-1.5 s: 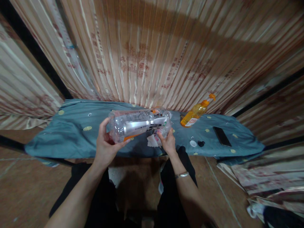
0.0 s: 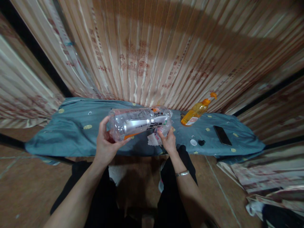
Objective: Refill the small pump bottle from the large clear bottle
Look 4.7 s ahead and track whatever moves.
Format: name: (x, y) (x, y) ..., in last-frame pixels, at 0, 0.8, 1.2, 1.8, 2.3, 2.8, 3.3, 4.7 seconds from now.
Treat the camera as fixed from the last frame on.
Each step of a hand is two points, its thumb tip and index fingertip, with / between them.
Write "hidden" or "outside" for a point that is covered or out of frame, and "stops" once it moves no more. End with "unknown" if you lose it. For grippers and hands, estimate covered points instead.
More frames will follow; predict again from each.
left hand: (133, 139)/(114, 117) (133, 138)/(115, 118) (133, 138)/(114, 117) (130, 136)/(114, 117) (133, 135)/(113, 114) (130, 136)/(111, 114) (131, 136)/(111, 112) (132, 137)/(111, 115)

